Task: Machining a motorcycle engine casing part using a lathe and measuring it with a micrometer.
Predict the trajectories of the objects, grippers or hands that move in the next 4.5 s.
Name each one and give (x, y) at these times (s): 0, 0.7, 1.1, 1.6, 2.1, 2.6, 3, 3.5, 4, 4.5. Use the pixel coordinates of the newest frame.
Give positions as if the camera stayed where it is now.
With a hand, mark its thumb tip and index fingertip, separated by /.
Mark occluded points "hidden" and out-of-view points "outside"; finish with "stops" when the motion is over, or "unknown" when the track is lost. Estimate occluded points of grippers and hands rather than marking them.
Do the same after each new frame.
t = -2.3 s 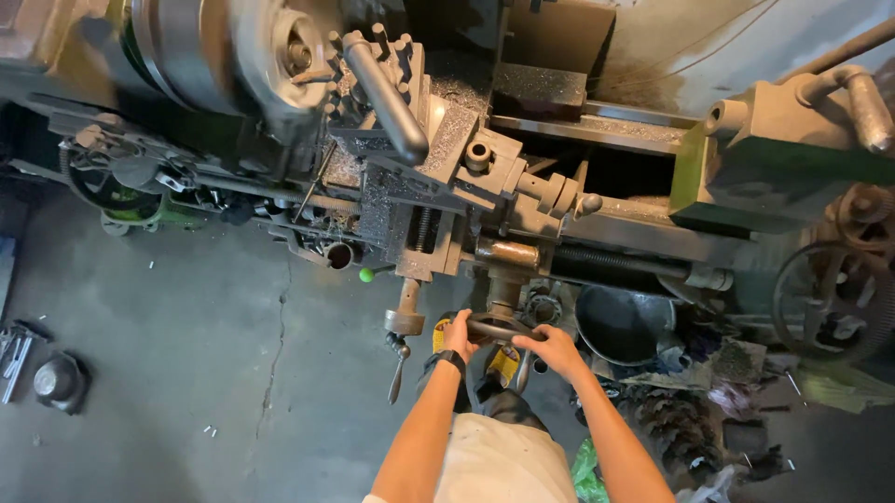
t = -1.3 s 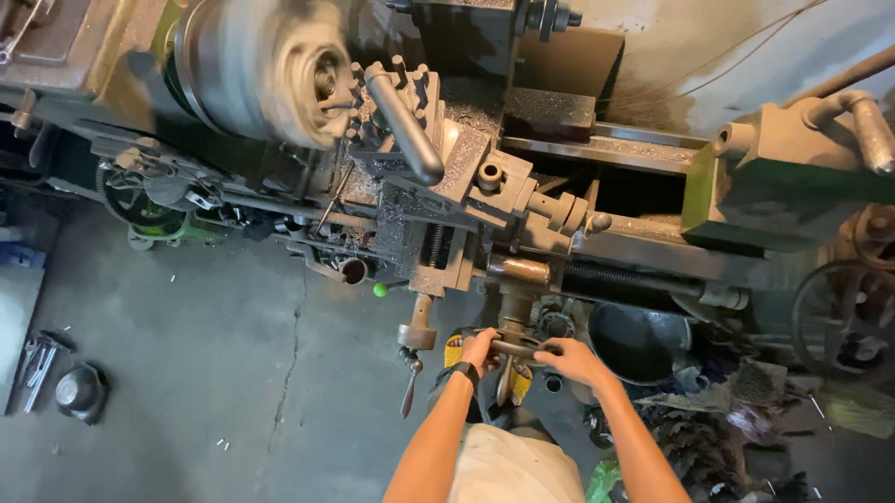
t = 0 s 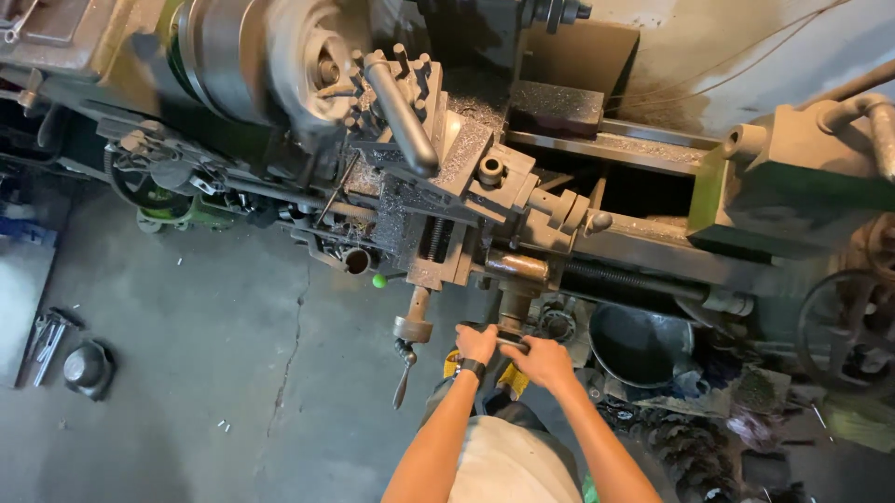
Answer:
left hand: (493, 326)/(464, 328) (477, 322)/(446, 321) (503, 330)/(502, 340) (495, 329)/(499, 335) (490, 326)/(492, 332) (487, 325)/(490, 331) (495, 326)/(497, 334) (493, 327)/(497, 333) (488, 325)/(492, 335) (487, 325)/(489, 334)
right hand: (504, 348)/(526, 343) (519, 349)/(535, 355) (510, 347)/(532, 353) (502, 345)/(529, 352) (522, 351)/(537, 351) (523, 351)/(539, 355) (518, 350)/(538, 353) (516, 350)/(535, 356) (511, 349)/(531, 363) (508, 347)/(528, 362)

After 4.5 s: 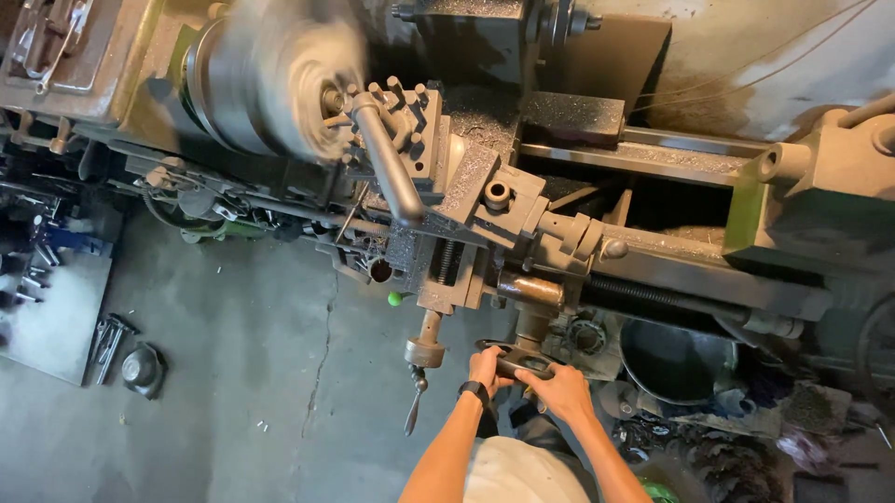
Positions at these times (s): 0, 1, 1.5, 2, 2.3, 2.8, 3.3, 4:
left hand: (500, 347)/(503, 355) (498, 347)/(502, 352) (497, 347)/(502, 352) (496, 347)/(501, 354) (497, 347)/(502, 352) (496, 347)/(499, 352) (504, 371)/(498, 379) (423, 394)/(432, 357)
right hand: (519, 374)/(541, 388) (513, 371)/(535, 385) (512, 373)/(540, 376) (510, 373)/(538, 380) (508, 372)/(538, 378) (506, 372)/(536, 376) (554, 359)/(554, 368) (565, 357)/(580, 367)

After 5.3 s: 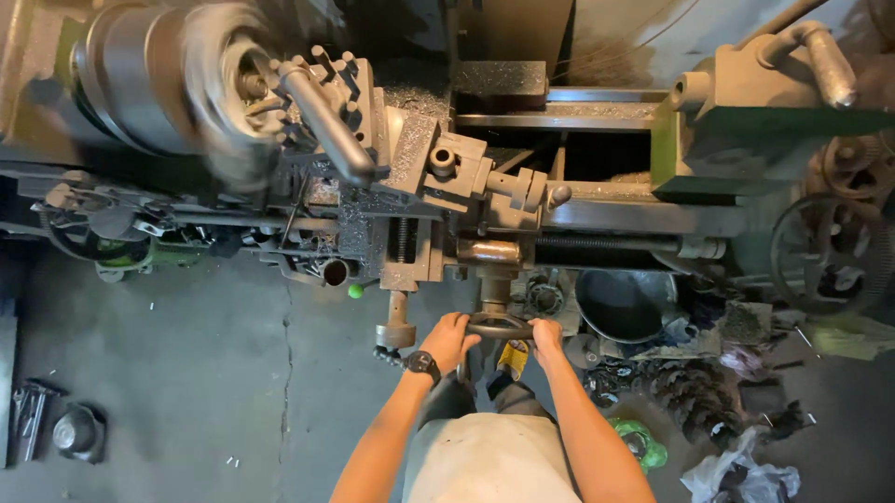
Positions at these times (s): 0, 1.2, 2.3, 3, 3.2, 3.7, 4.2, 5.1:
left hand: (478, 340)/(467, 315) (508, 341)/(486, 328) (514, 339)/(492, 328) (482, 341)/(464, 328) (490, 341)/(470, 330) (509, 342)/(482, 326) (503, 347)/(486, 329) (507, 342)/(477, 334)
right hand: (531, 319)/(533, 321) (524, 320)/(523, 322) (518, 311)/(524, 319) (528, 316)/(524, 324) (532, 315)/(526, 323) (513, 312)/(526, 318) (524, 325)/(523, 324) (540, 317)/(534, 324)

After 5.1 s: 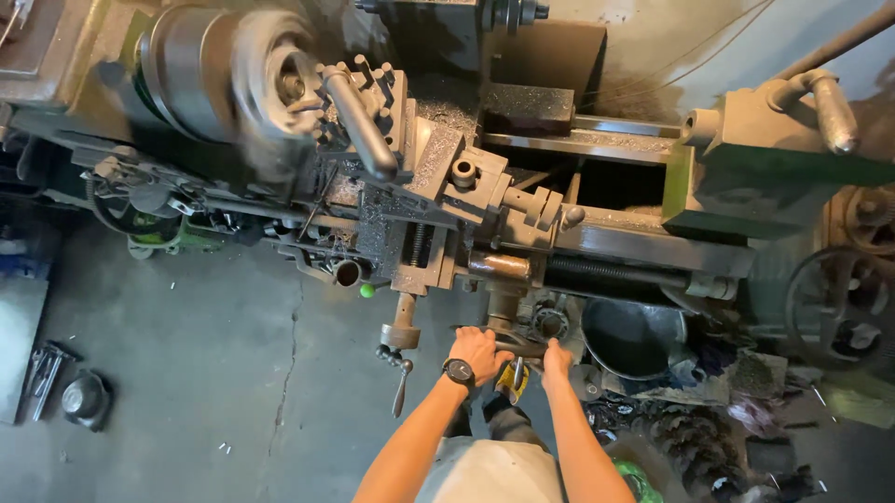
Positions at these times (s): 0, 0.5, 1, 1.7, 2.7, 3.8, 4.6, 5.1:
left hand: (514, 354)/(485, 343) (522, 359)/(497, 338) (493, 355)/(478, 336) (508, 358)/(489, 344) (490, 356)/(486, 335) (417, 376)/(415, 364) (193, 277)/(223, 274) (337, 332)/(350, 346)
right hand: (549, 337)/(542, 344) (527, 336)/(533, 338) (535, 342)/(535, 345) (551, 339)/(543, 345) (541, 339)/(536, 343) (496, 354)/(494, 343) (315, 355)/(317, 348) (406, 352)/(406, 350)

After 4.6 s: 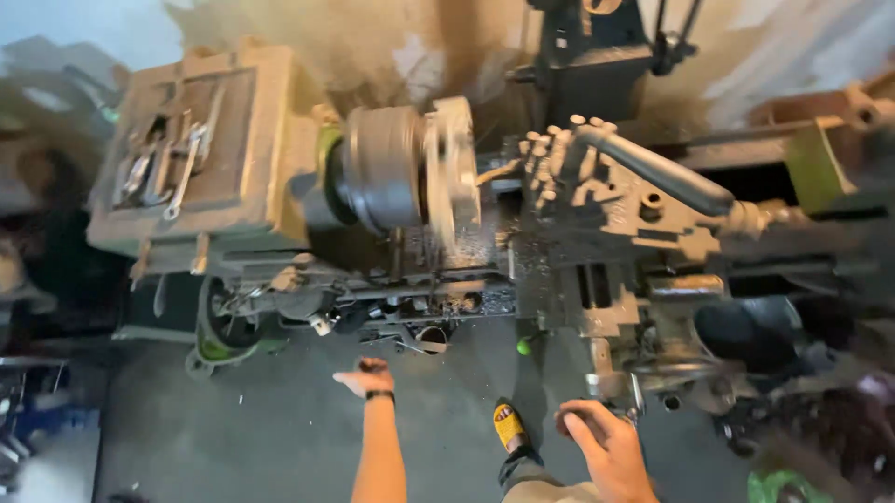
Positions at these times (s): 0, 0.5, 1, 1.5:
large lathe carriage handwheel: (674, 370) (674, 370) (627, 383) (663, 390)
left hand: (334, 375)/(365, 364) (548, 392)/(562, 403) (835, 216)/(799, 180) (797, 169)/(772, 183)
right hand: (573, 419)/(565, 411) (648, 393)/(641, 392) (604, 417)/(604, 402) (687, 405)/(683, 411)

